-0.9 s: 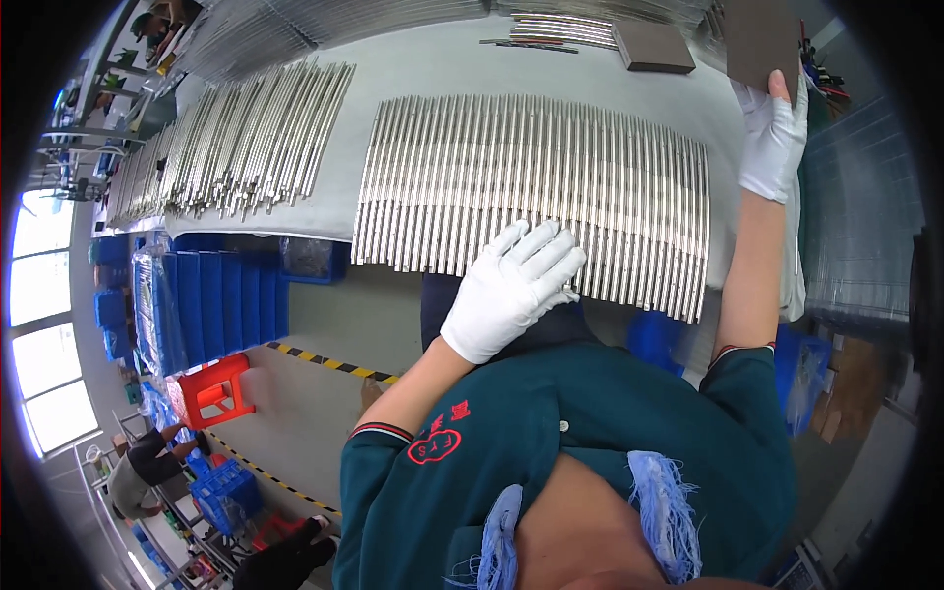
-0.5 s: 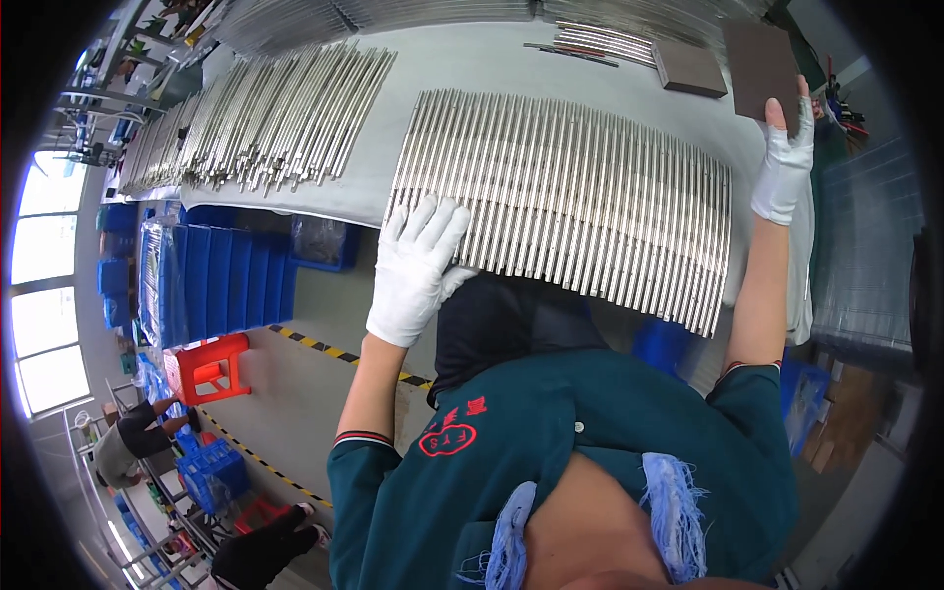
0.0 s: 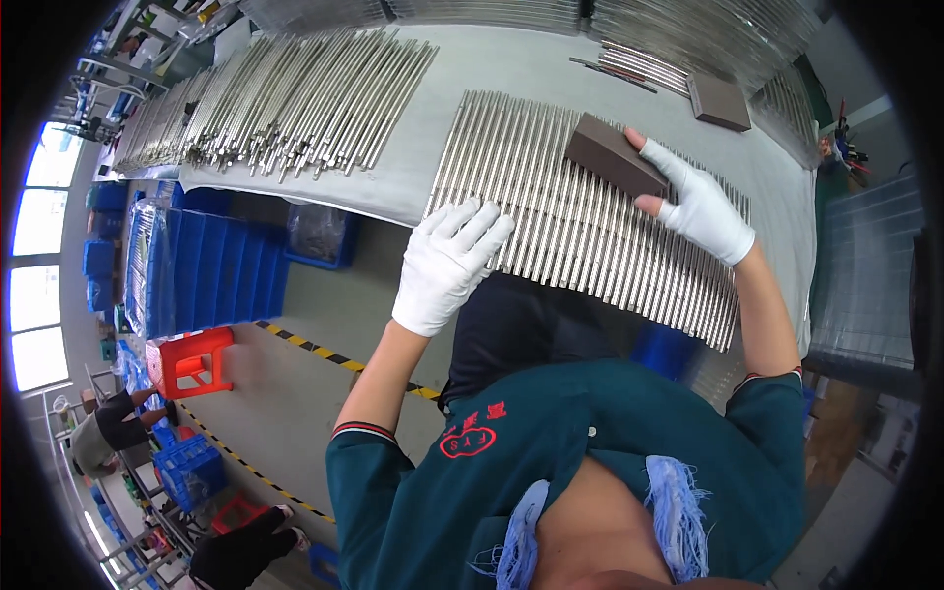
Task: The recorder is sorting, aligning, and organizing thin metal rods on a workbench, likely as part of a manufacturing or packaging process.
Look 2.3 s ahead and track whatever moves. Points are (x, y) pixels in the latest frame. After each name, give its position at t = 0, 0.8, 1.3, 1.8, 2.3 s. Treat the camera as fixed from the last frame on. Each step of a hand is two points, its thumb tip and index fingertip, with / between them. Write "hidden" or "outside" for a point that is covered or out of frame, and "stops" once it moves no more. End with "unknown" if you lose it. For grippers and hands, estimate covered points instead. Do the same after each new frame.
brown sanding block: (617, 158) (556, 141) (742, 108) (793, 183) (779, 174)
left hand: (483, 264)/(505, 221) (523, 286)/(521, 240) (510, 287)/(510, 236) (512, 273)/(510, 229) (536, 345)/(534, 319)
right hand: (645, 195)/(638, 127) (591, 168)/(545, 114) (745, 146)/(766, 106) (788, 206)/(807, 199) (770, 191)/(803, 182)

